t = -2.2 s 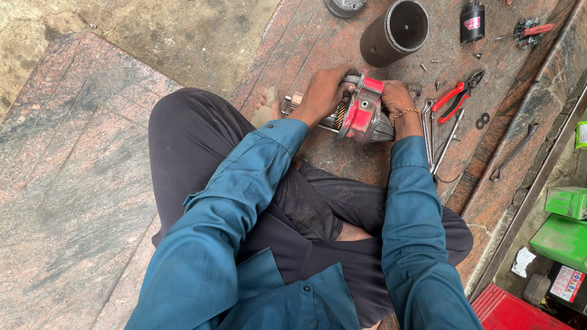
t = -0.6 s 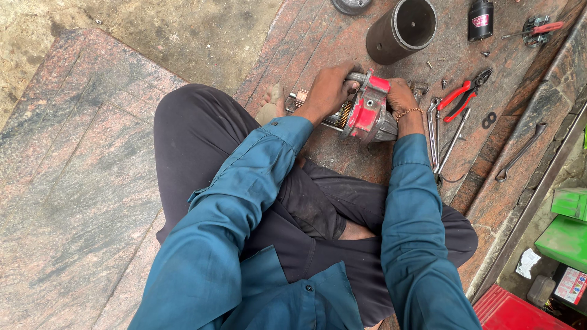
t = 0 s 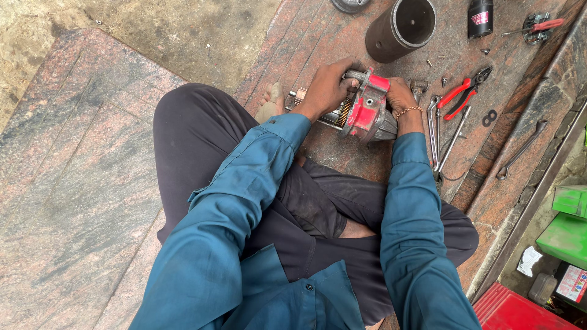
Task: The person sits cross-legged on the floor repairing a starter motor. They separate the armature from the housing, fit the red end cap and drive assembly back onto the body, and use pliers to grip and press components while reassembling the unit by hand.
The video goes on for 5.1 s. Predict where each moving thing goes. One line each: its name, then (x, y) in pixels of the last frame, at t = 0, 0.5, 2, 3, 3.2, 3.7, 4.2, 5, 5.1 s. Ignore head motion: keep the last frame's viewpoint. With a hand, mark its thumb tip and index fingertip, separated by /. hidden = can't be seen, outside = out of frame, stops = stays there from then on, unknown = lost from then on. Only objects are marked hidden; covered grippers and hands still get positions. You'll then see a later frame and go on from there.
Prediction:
left hand: (359, 82)/(365, 66) (358, 80)/(364, 66) (360, 79)/(360, 69) (360, 78)/(359, 65) (360, 77)/(358, 64) (359, 78)/(359, 65) (362, 80)/(364, 62) (390, 105)/(362, 65) (391, 100)/(361, 67)
right hand: (371, 74)/(366, 81) (365, 75)/(361, 80) (365, 74)/(358, 80) (367, 73)/(361, 79) (367, 72)/(361, 78) (369, 72)/(363, 79) (376, 56)/(362, 69) (380, 55)/(362, 65) (383, 57)/(363, 63)

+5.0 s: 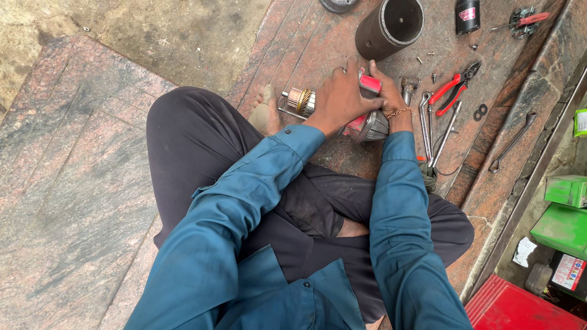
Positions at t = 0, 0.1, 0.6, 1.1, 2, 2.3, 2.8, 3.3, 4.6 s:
starter motor assembly with red housing and armature: (350, 115) (351, 114) (351, 113) (345, 112) (345, 118) (343, 119) (338, 122) (333, 121) (342, 118)
left hand: (382, 103)/(353, 64) (383, 98)/(352, 66) (383, 97)/(357, 46) (354, 67)/(350, 67) (369, 79)/(365, 72) (369, 87)/(364, 77) (361, 101)/(352, 83) (356, 103)/(350, 98) (354, 102)/(330, 96)
right hand: (371, 54)/(353, 64) (373, 56)/(354, 62) (372, 60)/(357, 60) (367, 57)/(350, 68) (360, 75)/(353, 82) (360, 83)/(350, 84) (374, 75)/(359, 89) (328, 154)/(377, 123) (426, 92)/(427, 84)

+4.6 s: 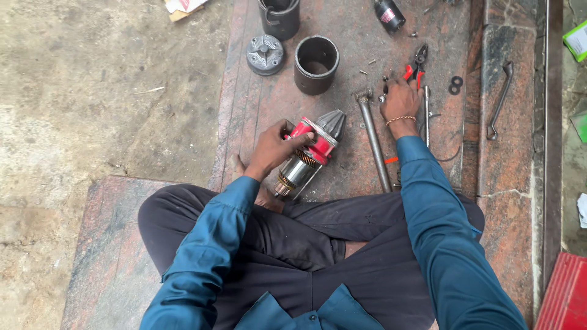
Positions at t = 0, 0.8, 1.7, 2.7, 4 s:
left hand: (310, 138)/(292, 140) (308, 133)/(295, 125) stops
right hand: (390, 93)/(388, 86) (335, 139)/(340, 123) (315, 142)/(318, 132) (313, 140)/(315, 129) (317, 144)/(317, 138)

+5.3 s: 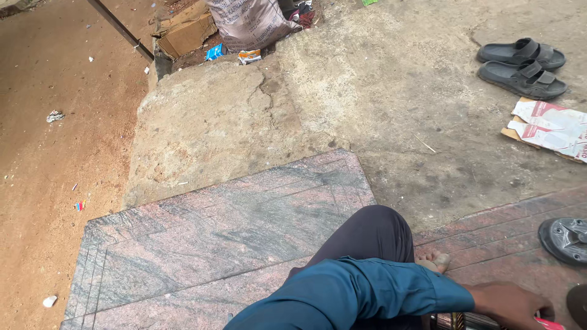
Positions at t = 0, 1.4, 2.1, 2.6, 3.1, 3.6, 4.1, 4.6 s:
starter motor assembly with red housing and armature: (514, 323) outside outside outside outside outside outside outside
left hand: outside/(564, 323) outside/(559, 327) outside/(550, 322) outside/(555, 310) outside/(555, 312) outside outside/(535, 311) outside/(507, 314)
right hand: (502, 326)/(534, 323) (503, 320)/(537, 323) outside outside outside outside outside outside

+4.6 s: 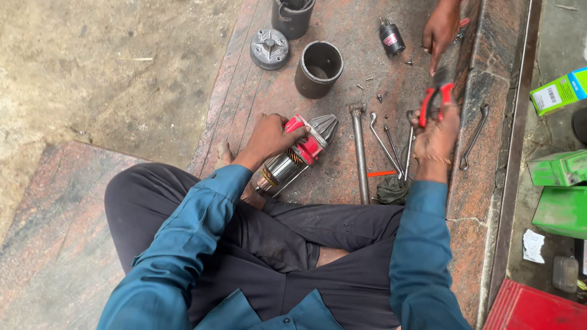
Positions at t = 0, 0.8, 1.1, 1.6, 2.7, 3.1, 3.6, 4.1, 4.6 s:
red-handled pliers: (437, 94) (330, 179) (330, 181) (327, 173) (337, 164) (342, 164) stops
left hand: (306, 130)/(288, 134) (309, 126)/(286, 136) (307, 124)/(286, 135) (306, 119)/(290, 134) (314, 119)/(293, 135) stops
right hand: (450, 93)/(436, 91) (325, 210)/(315, 195) (328, 210)/(328, 201) (330, 202)/(345, 172) (353, 186)/(359, 153) (362, 193)/(365, 155) (362, 191)/(360, 155) (355, 182)/(349, 150) (357, 189)/(356, 157)

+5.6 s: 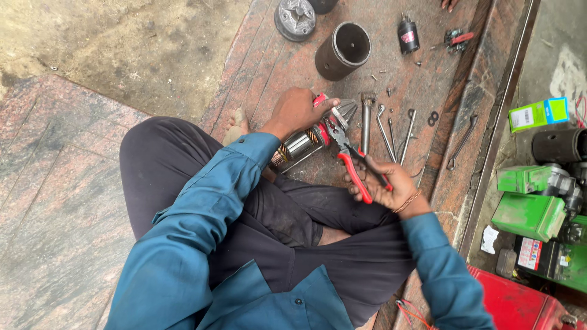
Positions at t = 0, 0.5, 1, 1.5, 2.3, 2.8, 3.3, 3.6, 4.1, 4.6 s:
red-handled pliers: (349, 156) (351, 148) (350, 147) (349, 145) (353, 159) (349, 145) (347, 144) (350, 146) (348, 143) (349, 156)
right hand: (368, 155)/(343, 159) (351, 170)/(359, 143) (352, 171)/(364, 141) (353, 171)/(365, 145) (368, 168)/(352, 162) (355, 171)/(364, 139) (353, 170)/(366, 157) (357, 170)/(372, 158) (355, 167)/(368, 155) (368, 162)/(352, 164)

